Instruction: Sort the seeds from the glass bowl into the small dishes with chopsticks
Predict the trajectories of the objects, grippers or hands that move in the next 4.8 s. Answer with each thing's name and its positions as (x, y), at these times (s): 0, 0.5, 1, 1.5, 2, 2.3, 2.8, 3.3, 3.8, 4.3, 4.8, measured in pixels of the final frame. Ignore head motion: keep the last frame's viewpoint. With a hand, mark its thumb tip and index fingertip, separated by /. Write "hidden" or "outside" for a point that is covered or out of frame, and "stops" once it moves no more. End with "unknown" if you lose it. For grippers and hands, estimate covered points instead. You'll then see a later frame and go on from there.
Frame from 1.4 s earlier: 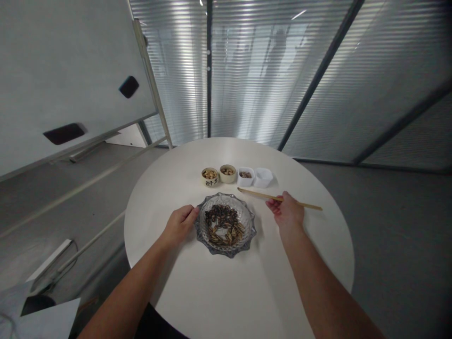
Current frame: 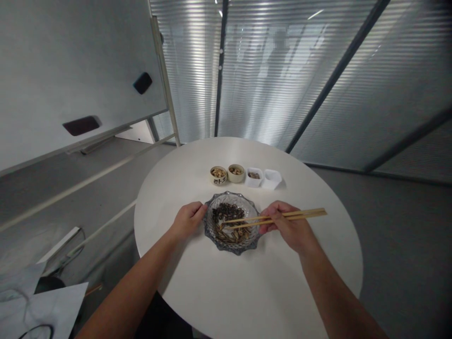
pair of wooden chopsticks: (277, 218) (270, 218) (267, 217) (266, 218) (269, 217) (304, 196) (300, 185) (296, 223) (286, 224) (289, 226) (288, 227)
sunflower seed: hidden hidden hidden hidden (215, 221) (248, 183) hidden hidden hidden hidden hidden
right hand: (267, 209)/(266, 218) (260, 207)/(259, 218) (258, 205)/(255, 218) (258, 203)/(253, 219) (267, 201)/(261, 213) (312, 180)/(299, 192) (314, 170)/(296, 179) (287, 212)/(283, 220) (276, 211)/(273, 223) (286, 210)/(279, 223) (283, 214)/(278, 225)

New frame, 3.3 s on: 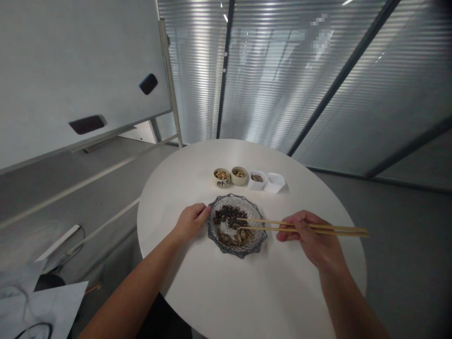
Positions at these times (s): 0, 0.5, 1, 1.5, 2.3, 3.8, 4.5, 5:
pair of wooden chopsticks: (300, 228) (289, 228) (293, 230) (292, 231) (298, 231) (314, 230) (304, 225) (300, 230)
right hand: (292, 216)/(287, 224) (280, 215)/(277, 226) (290, 215)/(282, 227) (286, 218)/(282, 229) (298, 214)/(289, 226) (300, 215)/(296, 225) (286, 207)/(287, 223) (280, 213)/(281, 233)

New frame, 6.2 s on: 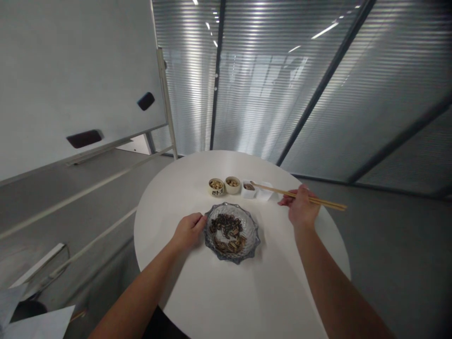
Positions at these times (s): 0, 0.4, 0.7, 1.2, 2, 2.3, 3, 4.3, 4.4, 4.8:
pair of wooden chopsticks: (297, 196) (296, 199) (303, 230) (285, 239) (273, 244) (283, 240) (277, 241) (280, 246) (281, 246) (277, 244)
right hand: (305, 182)/(293, 192) (294, 189)/(290, 196) (288, 218)/(283, 227) (271, 229)/(267, 237) (259, 235)/(257, 247) (272, 228)/(266, 237) (265, 230)/(262, 240) (269, 234)/(264, 242) (271, 233)/(265, 240) (267, 231)/(262, 239)

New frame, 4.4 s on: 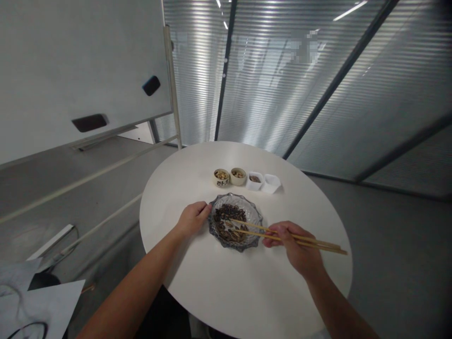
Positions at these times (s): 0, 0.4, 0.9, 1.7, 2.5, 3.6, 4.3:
pair of wooden chopsticks: (286, 237) (282, 235) (278, 245) (276, 232) (272, 244) (283, 230) (284, 230)
right hand: (277, 224)/(270, 231) (272, 222)/(266, 230) (265, 231)/(263, 242) (262, 222)/(264, 227) (262, 235)/(259, 240) (270, 224)/(266, 225) (273, 218)/(269, 222)

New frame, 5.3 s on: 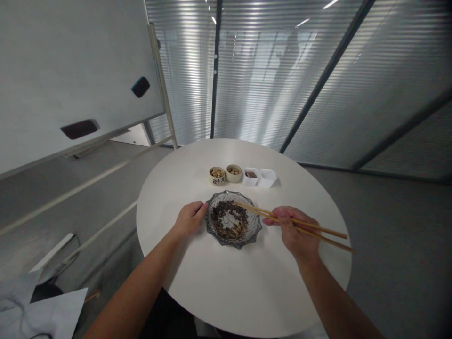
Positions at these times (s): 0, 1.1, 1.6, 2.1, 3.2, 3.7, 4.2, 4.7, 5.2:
pair of wooden chopsticks: (288, 222) (306, 210) (288, 220) (284, 218) (287, 225) (304, 222) (291, 171) (301, 195) (287, 227)
sunflower seed: hidden hidden hidden hidden hidden (242, 211) (250, 172) hidden hidden
right hand: (278, 208)/(273, 214) (288, 197)/(285, 206) (273, 211)/(272, 221) (267, 207)/(267, 218) (273, 212)/(271, 222) (290, 207)/(284, 214) (285, 158)/(284, 167) (291, 180)/(285, 191) (275, 214)/(270, 225)

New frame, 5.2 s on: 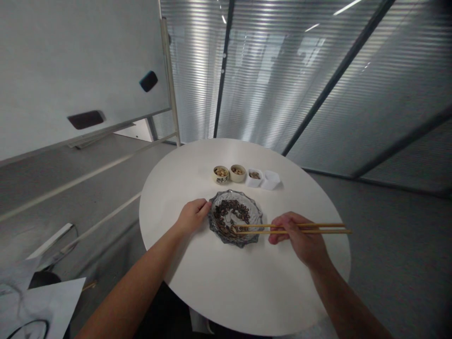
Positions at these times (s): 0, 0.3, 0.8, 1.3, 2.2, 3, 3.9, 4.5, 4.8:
pair of wooden chopsticks: (291, 229) (288, 228) (298, 227) (305, 174) (295, 225) (283, 224) (314, 194) (299, 178) (299, 205)
sunflower seed: hidden hidden (239, 219) (256, 172) hidden hidden hidden hidden hidden
sunflower seed: hidden hidden hidden hidden hidden (233, 225) (253, 182) (255, 173) hidden
right hand: (280, 215)/(274, 227) (277, 214)/(272, 226) (285, 211)/(279, 222) (299, 160)/(294, 170) (287, 212)/(278, 219) (274, 210)/(268, 222) (314, 177)/(302, 187) (300, 164)/(292, 173) (287, 192)/(277, 199)

